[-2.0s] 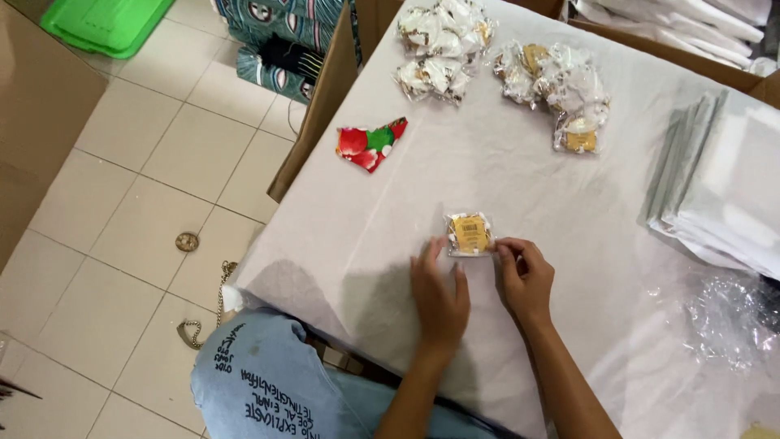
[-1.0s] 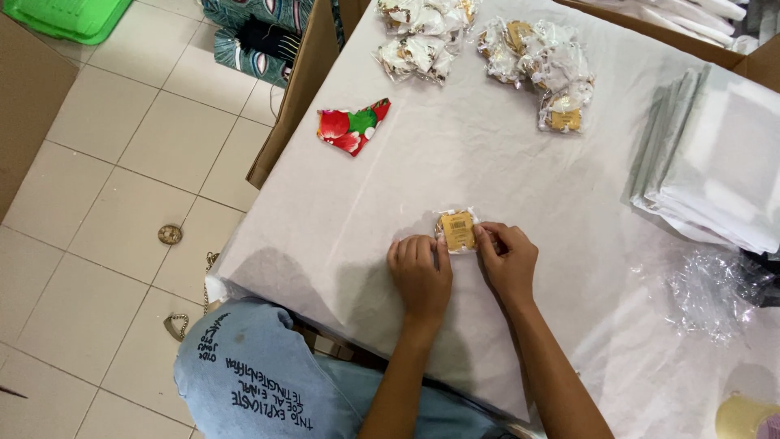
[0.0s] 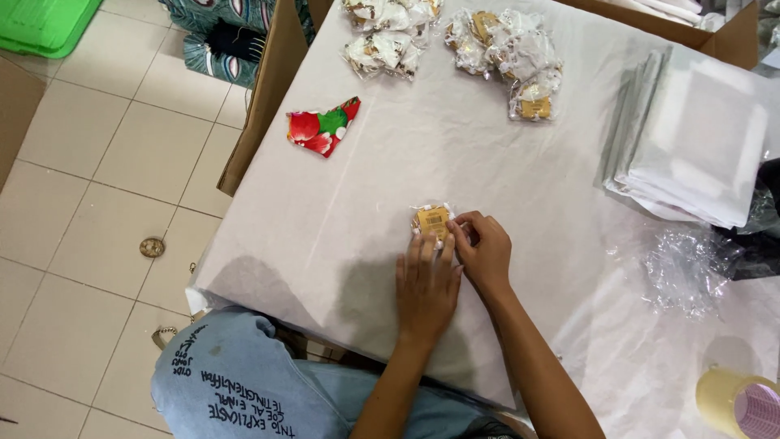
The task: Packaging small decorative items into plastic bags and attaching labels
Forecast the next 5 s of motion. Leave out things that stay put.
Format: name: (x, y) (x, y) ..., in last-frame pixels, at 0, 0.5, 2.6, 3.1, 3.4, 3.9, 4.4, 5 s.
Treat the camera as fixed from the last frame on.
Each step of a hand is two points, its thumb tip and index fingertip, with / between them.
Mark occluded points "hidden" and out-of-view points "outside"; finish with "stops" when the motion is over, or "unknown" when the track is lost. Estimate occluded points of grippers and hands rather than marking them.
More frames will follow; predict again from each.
dreamcatcher packed in clear bag with yellow label: (433, 224) (433, 223) (388, 227) (355, 224) stops
left hand: (462, 264)/(451, 237) (463, 263)/(449, 233) (426, 254)/(395, 235) (398, 251)/(363, 231) stops

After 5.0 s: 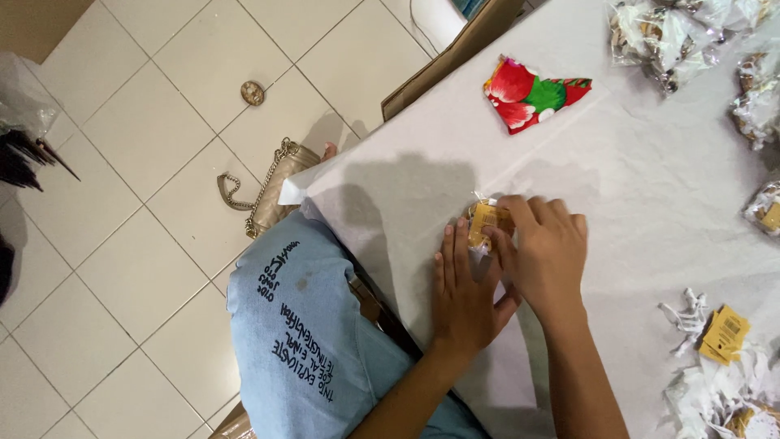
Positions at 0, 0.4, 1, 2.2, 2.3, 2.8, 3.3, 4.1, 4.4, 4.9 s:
dreamcatcher packed in clear bag with yellow label: (489, 224) (490, 225) (515, 235) (748, 124) (732, 142) stops
white feathered dreamcatcher with wicker ring: (756, 426) (756, 426) (756, 426) (756, 426) (756, 426) (761, 427) (741, 424) outside outside (597, 383)
left hand: (523, 278)/(500, 246) (519, 280)/(505, 243) (555, 267)/(512, 214) (773, 207)/outside (708, 230)/(737, 178) (565, 351)/(581, 309) (559, 355)/(572, 311) (553, 389)/(549, 337) (581, 394)/(598, 359) (630, 424)/(598, 429)
right hand: (491, 232)/(506, 207) (637, 237)/(659, 225) (629, 291)/(639, 274) (723, 282)/(727, 269) (733, 288)/(737, 271) outside (730, 436)/outside outside outside outside

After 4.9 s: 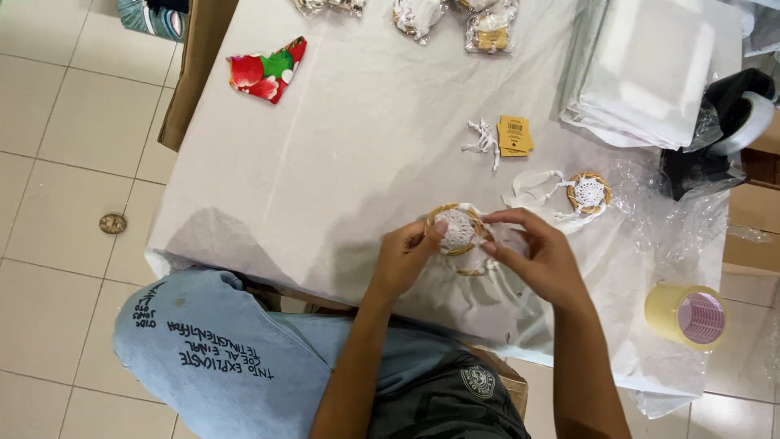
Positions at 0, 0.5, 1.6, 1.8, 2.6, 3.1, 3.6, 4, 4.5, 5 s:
white feathered dreamcatcher with wicker ring: (455, 228) (407, 216) (461, 190) (477, 174) (405, 225) (408, 228) (418, 196) stops
white feathered dreamcatcher with wicker ring: (473, 252) (552, 223) stops
short white string: (481, 138) (481, 138) (481, 138) (481, 138) (481, 138) (481, 138) (481, 138) (481, 138) (480, 141) (539, 110)
left hand: (448, 226)/(444, 248) (409, 221)/(408, 212) (395, 232)/(400, 240) (379, 220)/(386, 237) (396, 223)/(394, 220) (412, 235)/(407, 212) (421, 252)/(425, 278) (412, 289)/(403, 323) (268, 290)/(275, 280) (166, 258)/(194, 281)
right hand: (484, 251)/(487, 215) (585, 218)/(597, 196) (492, 202)/(489, 191) (507, 191)/(506, 179) (421, 224)/(425, 216) (423, 225)/(425, 213) (430, 189)/(433, 181) (432, 186)/(438, 175) (490, 157)/(483, 137) (542, 91)/(538, 96)

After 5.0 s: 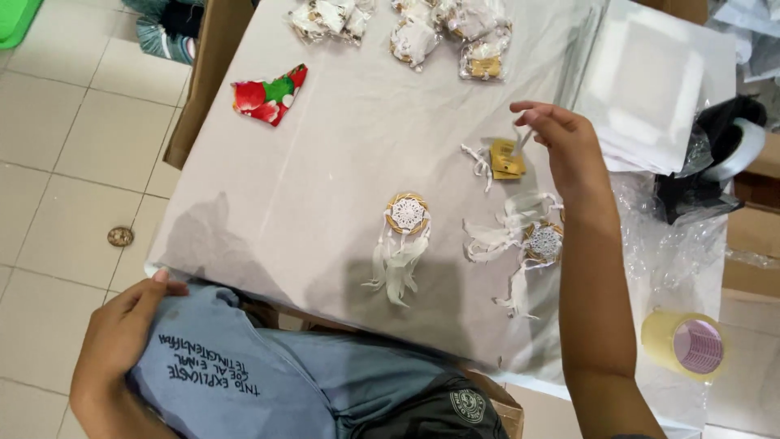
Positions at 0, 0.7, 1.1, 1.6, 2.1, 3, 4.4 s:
yellow barcode tag: (507, 157) (507, 157) (507, 157) (507, 157) (507, 157) (512, 157) (409, 233)
short white string: (523, 135) (445, 182) (438, 178) (480, 178) (561, 140) (535, 154) (440, 197)
left hand: (163, 272)/(189, 295) (246, 263)/(249, 255) (429, 220)/(409, 169) (455, 212)/(473, 205) (428, 232)/(438, 222) (365, 230)/(376, 223) (413, 234)/(404, 230)
right hand: (525, 117)/(521, 122) (444, 164)/(450, 182) (436, 184)/(435, 196) (484, 164)/(472, 171) (534, 140)/(539, 143) (513, 168)/(536, 152) (416, 223)/(419, 212)

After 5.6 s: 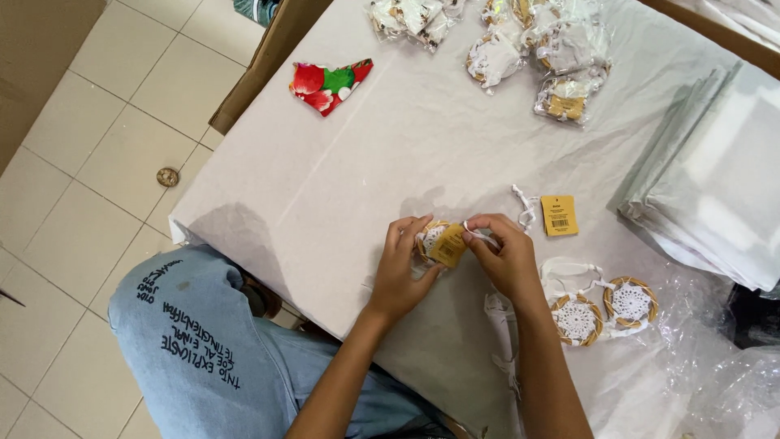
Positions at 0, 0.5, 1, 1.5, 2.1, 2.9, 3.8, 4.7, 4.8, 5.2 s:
white feathered dreamcatcher with wicker ring: (434, 240) (442, 257) (439, 254) (440, 250) (438, 253) (439, 254) (444, 245) stops
yellow barcode tag: (447, 245) (446, 253) (443, 252) (442, 248) (439, 252) (439, 253) (479, 230) (441, 245) stops
short white string: (478, 233) (471, 235) (474, 231) (473, 225) (465, 226) (471, 231) (512, 220) (464, 227) stops
left hand: (443, 266)/(431, 216) (444, 249)/(442, 231) (445, 243)/(441, 225) (438, 238)/(434, 224) (435, 240)/(433, 226) (433, 237)/(432, 228) (428, 237)/(428, 221) (436, 236)/(433, 226) stops
right hand: (462, 236)/(464, 228) (457, 241)/(459, 232) (455, 235)/(459, 227) (470, 226)/(469, 228) (469, 226)/(472, 225) (454, 238)/(461, 229) (497, 218)/(506, 214) (463, 226)/(464, 224) (457, 230)/(459, 228) (457, 234)/(463, 232)

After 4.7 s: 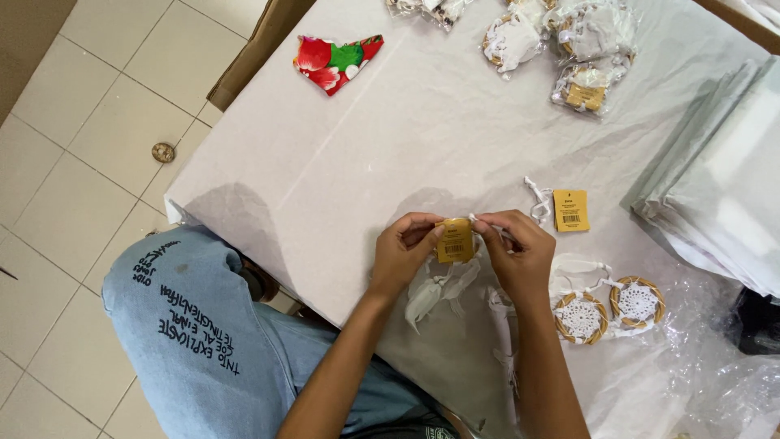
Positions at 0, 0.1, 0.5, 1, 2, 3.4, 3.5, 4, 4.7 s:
white feathered dreamcatcher with wicker ring: (452, 240) (452, 240) (451, 239) (451, 238) (448, 238) (450, 261) (450, 262) (451, 250) (447, 245)
yellow barcode tag: (455, 240) (455, 242) (454, 240) (454, 238) (450, 240) (456, 263) (456, 263) (456, 250) (453, 246)
short white string: (477, 221) (472, 225) (472, 225) (485, 211) (453, 221) (472, 242) (473, 243) (475, 237) (453, 233)
left hand: (446, 228)/(442, 217) (448, 228)/(444, 217) (447, 228)/(442, 218) (445, 228)/(440, 217) (444, 227)/(438, 218) (451, 247)/(452, 234) (451, 247)/(451, 234) (449, 241)/(437, 238) (429, 233)/(412, 230)
right hand: (476, 219)/(477, 218) (469, 223)/(472, 221) (468, 228)/(475, 226) (493, 221)/(482, 209) (458, 224)/(455, 224) (453, 252)/(457, 232) (455, 252)/(458, 230) (453, 245)/(463, 217) (455, 238)/(457, 230)

